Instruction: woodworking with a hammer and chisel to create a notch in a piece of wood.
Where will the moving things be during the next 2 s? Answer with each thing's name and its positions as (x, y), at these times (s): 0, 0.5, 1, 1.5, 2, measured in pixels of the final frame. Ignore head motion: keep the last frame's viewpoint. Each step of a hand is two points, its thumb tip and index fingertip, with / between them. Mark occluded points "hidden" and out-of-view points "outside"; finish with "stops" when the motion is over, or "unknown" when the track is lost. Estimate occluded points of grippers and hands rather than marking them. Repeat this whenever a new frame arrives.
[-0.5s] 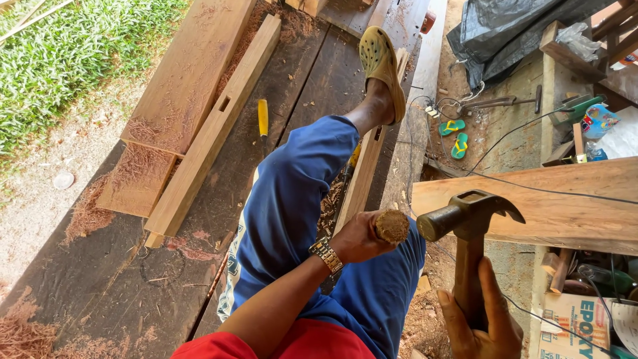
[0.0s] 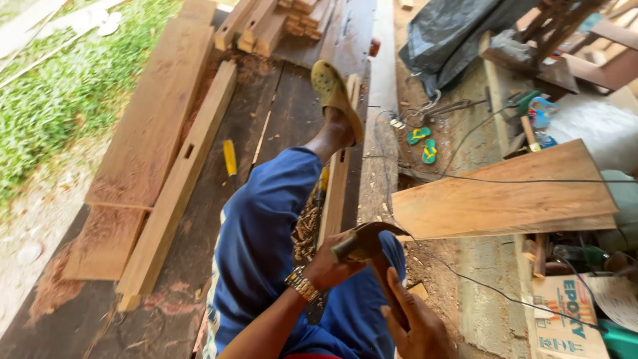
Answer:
claw hammer with wooden handle: (380, 265) (383, 261) (394, 264) (385, 261) (378, 254)
chisel with worn wooden handle: (345, 245) (348, 238) (356, 232) (346, 231) (343, 239)
left hand: (367, 265)/(369, 248) (371, 259)/(371, 244) (368, 247)/(364, 233) (358, 248)/(352, 239) (358, 251)/(353, 245)
right hand: (387, 312)/(402, 268) (390, 306)/(404, 266) (379, 297)/(394, 297) (375, 292)/(388, 288) (370, 285)/(383, 281)

